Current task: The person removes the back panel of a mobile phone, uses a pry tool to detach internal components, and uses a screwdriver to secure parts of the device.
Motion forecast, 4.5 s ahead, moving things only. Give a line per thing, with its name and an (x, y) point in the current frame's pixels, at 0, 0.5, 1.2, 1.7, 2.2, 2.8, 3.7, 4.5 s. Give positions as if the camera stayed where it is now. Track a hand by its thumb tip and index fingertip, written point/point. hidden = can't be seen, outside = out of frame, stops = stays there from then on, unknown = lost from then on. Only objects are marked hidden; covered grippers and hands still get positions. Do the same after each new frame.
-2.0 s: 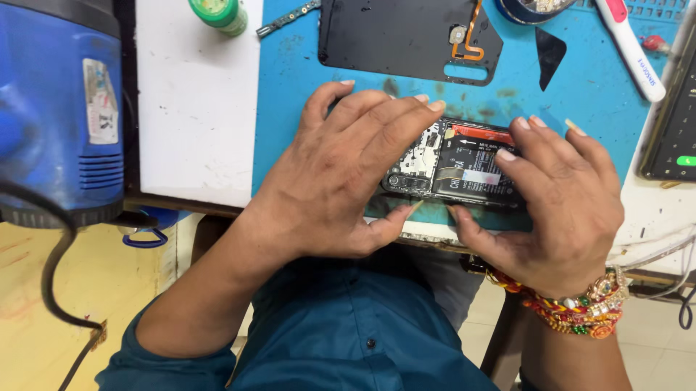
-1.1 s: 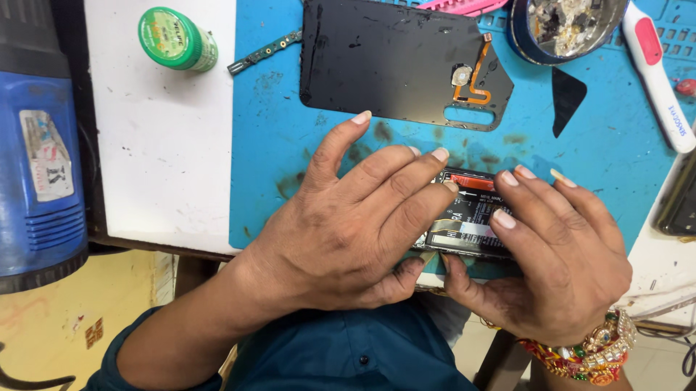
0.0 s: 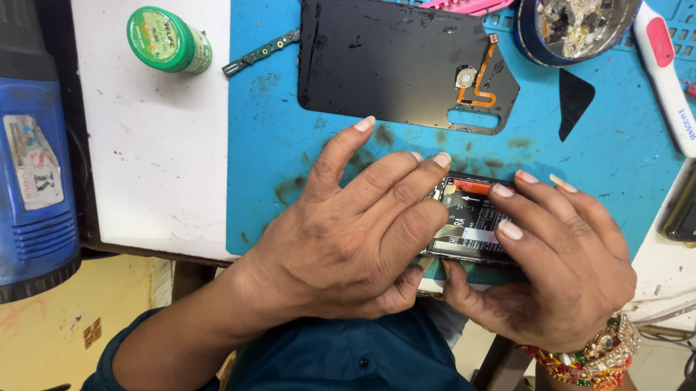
opened phone with exposed battery: (470, 217) (470, 218) (467, 219) (468, 218) (465, 219) (475, 240) (477, 249) (456, 249)
left hand: (413, 255)/(429, 209) (414, 256)/(427, 213) (414, 257)/(427, 212) (415, 260)/(428, 212) (424, 266)/(430, 210) (419, 279)/(455, 214) (418, 335)/(421, 243) (411, 304)/(427, 205)
right hand: (449, 252)/(507, 221) (447, 256)/(506, 219) (446, 255)/(505, 215) (445, 255)/(506, 214) (471, 249)/(534, 212) (532, 248)/(569, 235) (446, 316)/(515, 281) (454, 300)/(559, 214)

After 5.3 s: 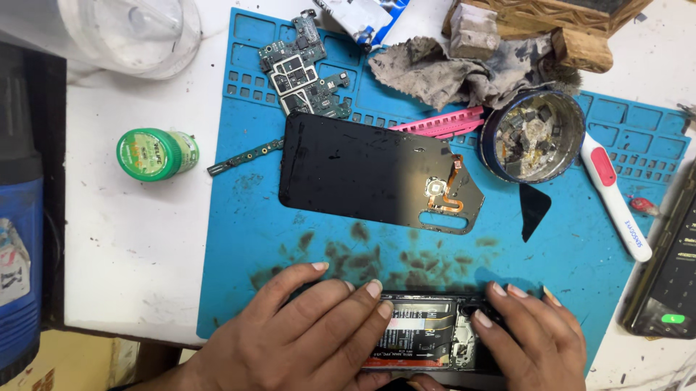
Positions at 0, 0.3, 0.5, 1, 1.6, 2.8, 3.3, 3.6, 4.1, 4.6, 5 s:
opened phone with exposed battery: (419, 331) (416, 331) (414, 332) (414, 340) (419, 336) (421, 332) (419, 331) (421, 333) (423, 335) (418, 353) (407, 353)
left hand: (387, 371)/(380, 307) (383, 371)/(379, 306) (379, 361)/(378, 309) (367, 376)/(360, 355) (368, 369)/(359, 357) (387, 377)/(355, 353) (387, 377)/(356, 350) (388, 377)/(359, 348) (382, 379)/(361, 349) (379, 385)/(355, 360) (372, 385)/(367, 345)
right hand: (452, 351)/(477, 317) (424, 362)/(471, 320) (418, 365)/(467, 327) (439, 375)/(476, 354) (437, 354)/(490, 326) (427, 369)/(460, 297) (424, 364)/(461, 296) (426, 367)/(465, 295) (432, 385)/(473, 299) outside (504, 245)/(511, 239)

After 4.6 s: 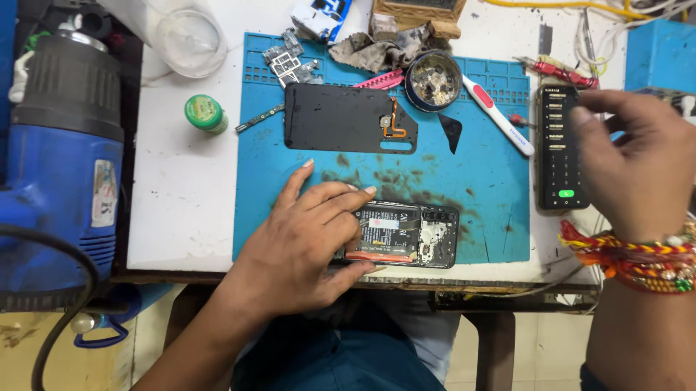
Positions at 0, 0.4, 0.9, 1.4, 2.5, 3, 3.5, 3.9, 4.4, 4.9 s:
opened phone with exposed battery: (389, 234) (381, 234) stops
pink utility knife: (382, 80) (382, 80) (355, 81) (501, 85) (511, 233) (495, 242) (501, 234) (502, 237) (487, 254) (506, 233)
left hand: (367, 272)/(345, 246) (362, 274)/(352, 232) (363, 275)/(352, 229) (359, 275)/(351, 223) (364, 270)/(347, 242) (364, 270)/(349, 243) (363, 270)/(344, 247) stops
right hand: (579, 108)/(585, 94) (417, 124)/(418, 115) (389, 93)/(370, 70) (500, 100)/(513, 90) (433, 232)/(430, 208) (424, 233)/(423, 213) (429, 230)/(430, 205) (427, 233)/(428, 211) (425, 235)/(423, 216) (434, 228)/(436, 208)

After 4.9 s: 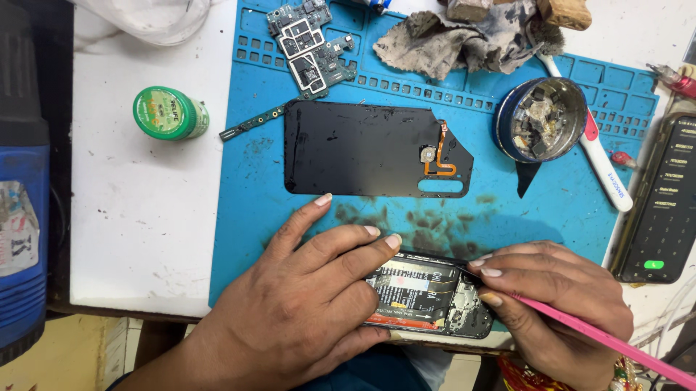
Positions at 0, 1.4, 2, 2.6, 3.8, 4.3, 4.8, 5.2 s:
pink utility knife: (582, 328) (574, 333) (552, 346) (575, 334) (577, 328) (585, 322) (582, 317) (578, 318)
left hand: (387, 346)/(362, 310) (387, 346)/(359, 312) (388, 345)/(361, 311) (385, 347)/(361, 312) (385, 342)/(364, 308) (389, 342)/(362, 310) (397, 353)/(361, 308) (398, 357)/(359, 309)
right hand: (482, 291)/(491, 266) (473, 291)/(488, 265) (463, 298)/(471, 276) (468, 290)/(484, 263) (494, 265)/(506, 251) (486, 286)/(496, 262) (481, 276)/(487, 258) (474, 277)/(480, 259)

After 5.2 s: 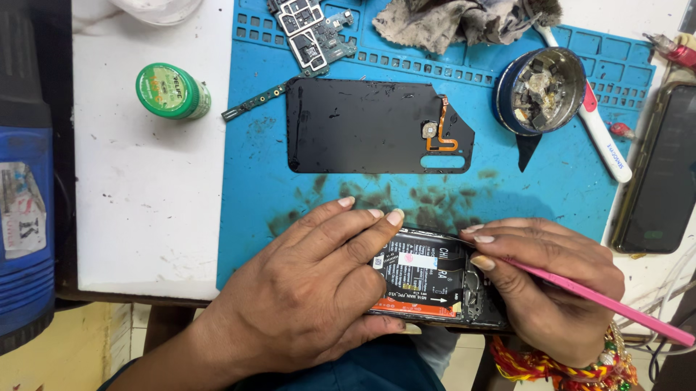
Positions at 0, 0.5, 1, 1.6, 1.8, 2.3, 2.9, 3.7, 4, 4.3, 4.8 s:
opened phone with exposed battery: (419, 275) (420, 274) (420, 274) (418, 265) (419, 261) (405, 232) (434, 229) (448, 233) stops
pink utility knife: (579, 289) (580, 283) (576, 291) (527, 356) (524, 351) (583, 175) stops
blue electric rotary tool with metal rod: hidden hidden hidden hidden outside outside outside (472, 350) stops
left hand: (402, 333)/(361, 287) (404, 331)/(362, 288) (405, 330)/(360, 290) (398, 321)/(369, 282) (394, 319)/(370, 283) (414, 322)/(371, 273) outside/(391, 326) (411, 299)/(404, 179) (412, 295)/(401, 177) (414, 296)/(403, 174) (418, 302)/(399, 177)
right hand: (475, 256)/(480, 237) (487, 255)/(491, 234) (479, 257)/(486, 239) (470, 279)/(461, 263) (489, 282)/(480, 269) outside outside (444, 353)/(492, 328) (448, 345)/(489, 317) (446, 350)/(490, 325) (445, 344)/(490, 325)

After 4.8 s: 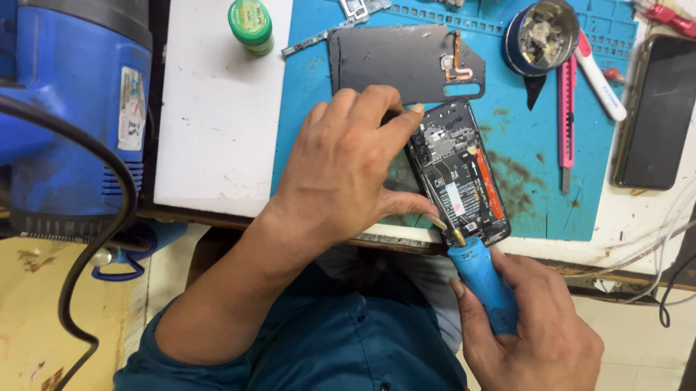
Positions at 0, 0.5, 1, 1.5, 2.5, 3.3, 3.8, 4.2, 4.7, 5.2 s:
pink utility knife: (567, 119) (567, 119) (567, 119) (567, 119) (567, 119) (567, 119) (567, 119) (567, 119) (567, 119) (595, 151)
blue electric rotary tool with metal rod: (484, 282) (479, 275) (481, 276) (483, 284) (478, 276) (502, 318) outside outside (448, 324) (390, 328)
left hand: (436, 219)/(416, 108) (431, 216)/(415, 108) (433, 216)/(417, 108) (432, 217)/(414, 109) (430, 217)/(412, 110) (424, 285)/(422, 256) (376, 377)/(387, 372) (371, 383)/(377, 375) outside/(412, 296) (421, 328)/(419, 281)
right hand: (462, 284)/(501, 255) (460, 276)/(497, 246) (457, 277)/(494, 247) (459, 286)/(499, 255) (453, 274)/(492, 243) (491, 326)/(511, 288) (491, 390)/(468, 357) outside/(463, 359) (489, 350)/(483, 298) (605, 188)/(624, 193)

